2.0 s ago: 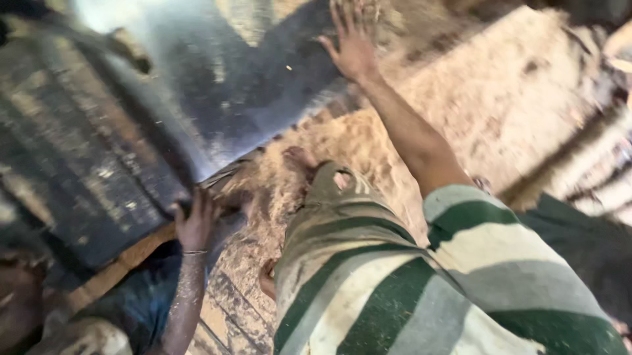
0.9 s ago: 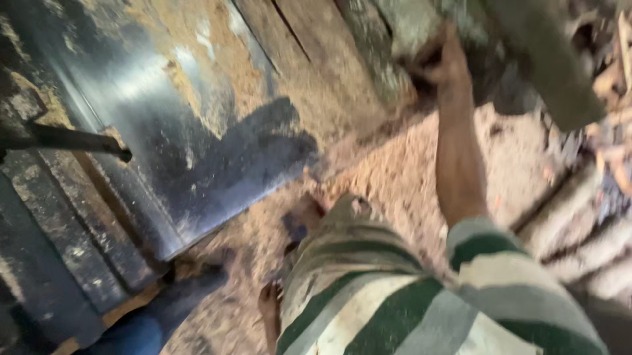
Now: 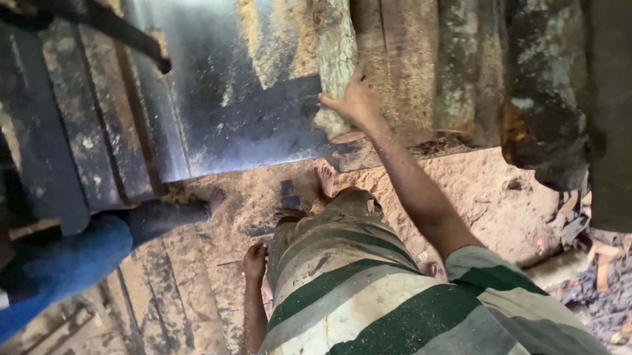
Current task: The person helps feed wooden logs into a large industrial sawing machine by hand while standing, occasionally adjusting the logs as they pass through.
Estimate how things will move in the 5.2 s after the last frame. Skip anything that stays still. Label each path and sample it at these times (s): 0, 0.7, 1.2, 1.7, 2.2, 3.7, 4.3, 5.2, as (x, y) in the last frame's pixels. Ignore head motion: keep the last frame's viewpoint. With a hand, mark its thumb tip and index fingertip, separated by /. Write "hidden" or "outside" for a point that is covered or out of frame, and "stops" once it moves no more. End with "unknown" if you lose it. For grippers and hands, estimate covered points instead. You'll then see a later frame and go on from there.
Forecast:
pale knotty log: (336, 59) (303, 67) (319, 179) (321, 180) (321, 161) (383, 52) (389, 43) (272, 45)
left hand: (267, 242)/(265, 240) (246, 211)/(249, 211) (332, 302)/(314, 272) (331, 277)/(334, 267) (331, 257)/(340, 250) (374, 88)/(371, 80) (368, 146)/(363, 138) (146, 324)/(144, 314)
right hand: (320, 97)/(367, 63) (285, 96)/(325, 65) (314, 276)/(319, 257) (318, 256)/(336, 226) (321, 241)/(334, 217) (406, 72)/(406, 64) (418, 24)/(411, 23) (390, 142)/(392, 134)

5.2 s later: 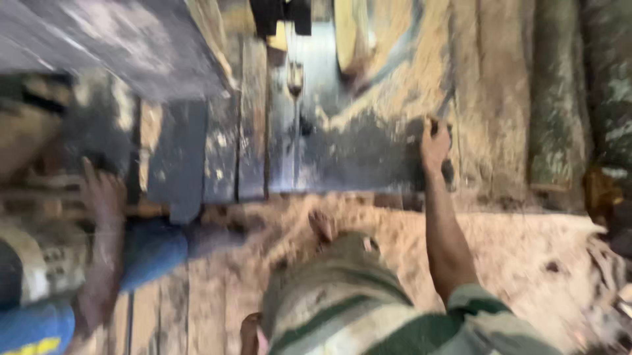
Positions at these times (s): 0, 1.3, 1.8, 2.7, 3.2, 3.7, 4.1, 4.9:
pale knotty log: (352, 35) (397, 189) (388, 165) (403, 136) (403, 126) hidden hidden (369, 145)
long thin dark strip: hidden hidden hidden hidden hidden (241, 198) (179, 218) (278, 162)
left hand: (208, 241)/(206, 234) (393, 319)/(362, 271) (393, 280)/(365, 234) (396, 191)/(371, 169) (394, 158)/(371, 144) (258, 262)/(224, 255) (220, 310)/(211, 305) (301, 196)/(284, 204)
right hand: (430, 119)/(433, 114) (392, 253)/(423, 219) (388, 212)/(414, 187) (409, 165)/(420, 151) (407, 155)/(412, 142) (326, 114)/(328, 111) (347, 193)/(349, 168) (354, 131)/(380, 102)

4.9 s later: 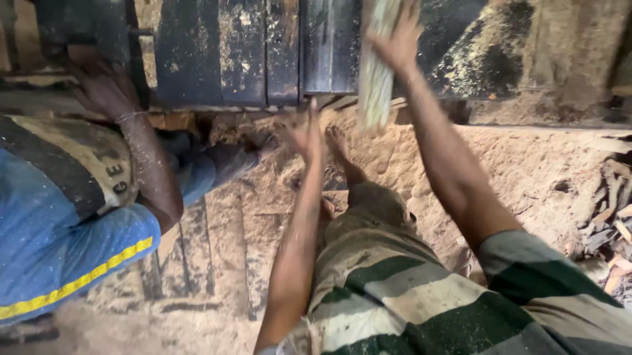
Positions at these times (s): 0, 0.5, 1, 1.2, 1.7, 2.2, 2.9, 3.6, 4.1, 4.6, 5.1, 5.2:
pale knotty log: (378, 59) (305, 135) (297, 130) (295, 95) (299, 52) (290, 30) hidden hidden hidden hidden hidden hidden
thin dark log with white lichen: outside outside outside outside hidden hidden hidden (489, 99) (325, 48) (336, 166) (332, 163) (336, 171)
left hand: (313, 103)/(291, 113) (306, 234)/(303, 215) (300, 235)/(261, 200) (313, 206)/(278, 160) (323, 129)/(284, 91) (289, 62)/(280, 43) (293, 276)/(287, 267) (289, 276)/(289, 277) (279, 318)/(276, 315) (301, 244)/(300, 227) (316, 251)/(325, 221) (334, 247)/(339, 224)
right hand: (371, 35)/(403, 1) (289, 175)/(327, 144) (279, 175)/(319, 146) (282, 135)/(318, 106) (289, 54)/(328, 27) (292, 33)/(316, 4) (426, 71)/(458, 50) (486, 125)/(510, 125) (301, 158)/(327, 143) (309, 250)/(312, 233) (372, 267)/(381, 248) (370, 271)/(377, 250)

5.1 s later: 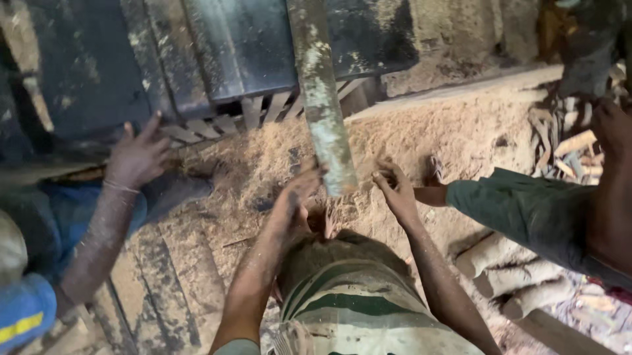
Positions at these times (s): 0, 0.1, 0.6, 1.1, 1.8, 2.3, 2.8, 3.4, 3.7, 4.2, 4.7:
thin dark log with white lichen: (318, 89) (325, 98) (333, 115) (329, 130) (344, 103) (354, 63) (363, 15) outside outside (338, 20) (308, 50)
left hand: (321, 169)/(324, 154) (337, 157)/(337, 151) (351, 210)/(337, 197) (356, 232)/(352, 219) (369, 198)/(354, 178) (363, 161)/(351, 148) (372, 117)/(341, 106) (379, 17)/(359, 24) (327, 141)/(316, 137) (272, 242)/(269, 245) (220, 239)/(206, 241)
right hand: (376, 175)/(380, 161) (374, 176)/(376, 162) (331, 193)/(352, 155) (331, 218)/(349, 183) (344, 180)/(354, 151) (345, 137)/(357, 113) (353, 79)/(372, 68) (387, 19)/(386, 11) outside (337, 32)/(341, 11) (356, 46)/(385, 27)

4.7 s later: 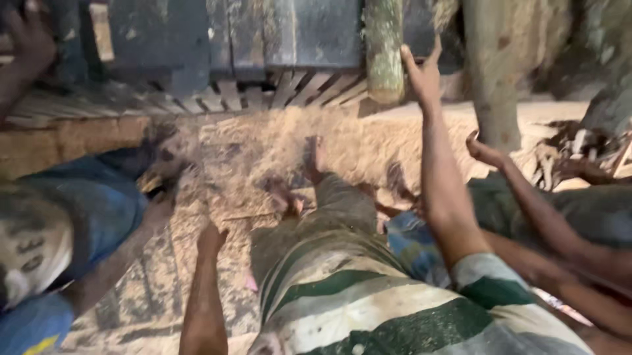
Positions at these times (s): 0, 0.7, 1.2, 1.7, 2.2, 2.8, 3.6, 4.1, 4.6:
thin dark log with white lichen: (384, 47) (434, 247) (310, 135) (410, 121) (432, 108) (455, 82) (464, 42) (427, 39) (383, 35)
left hand: (234, 224)/(217, 225) (395, 273)/(387, 254) (341, 243)/(324, 216) (412, 233)/(392, 200) (427, 203)/(406, 185) (440, 164)/(420, 126) (416, 132)/(411, 128) (326, 267)/(324, 272) (270, 244)/(267, 245)
right hand: (411, 53)/(439, 41) (295, 200)/(303, 183) (317, 213)/(338, 185) (397, 200)/(396, 191) (423, 167)/(418, 163) (439, 124)/(460, 110) (468, 69)/(466, 57) (423, 63)/(427, 44) (423, 83)/(433, 70)

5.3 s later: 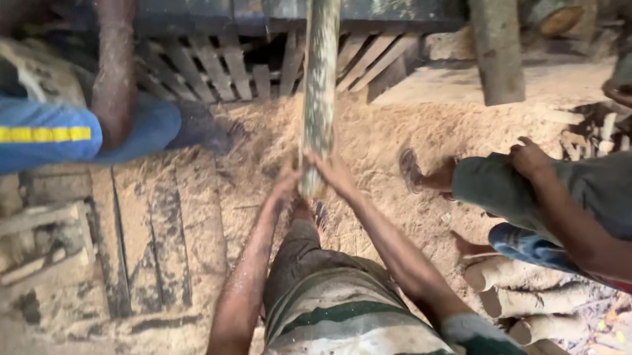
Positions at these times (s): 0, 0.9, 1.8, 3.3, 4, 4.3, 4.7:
thin dark log with white lichen: (319, 94) (334, 124) (323, 56) hidden hidden hidden hidden
thick smooth gray-green log: (497, 49) (497, 49) (497, 49) (355, 102) (347, 132) (357, 158) (351, 172)
left hand: (309, 161)/(293, 148) (333, 218)/(332, 203) (306, 130)/(316, 101) (366, 161)/(353, 152) (344, 200)/(333, 190) (369, 254)/(354, 231) (365, 287)/(362, 273)
right hand: (306, 151)/(333, 119) (328, 203)/(350, 180) (311, 72)/(336, 67) (358, 182)/(360, 175) (331, 163)/(376, 129) (360, 212)/(352, 192) (349, 266)/(372, 223)

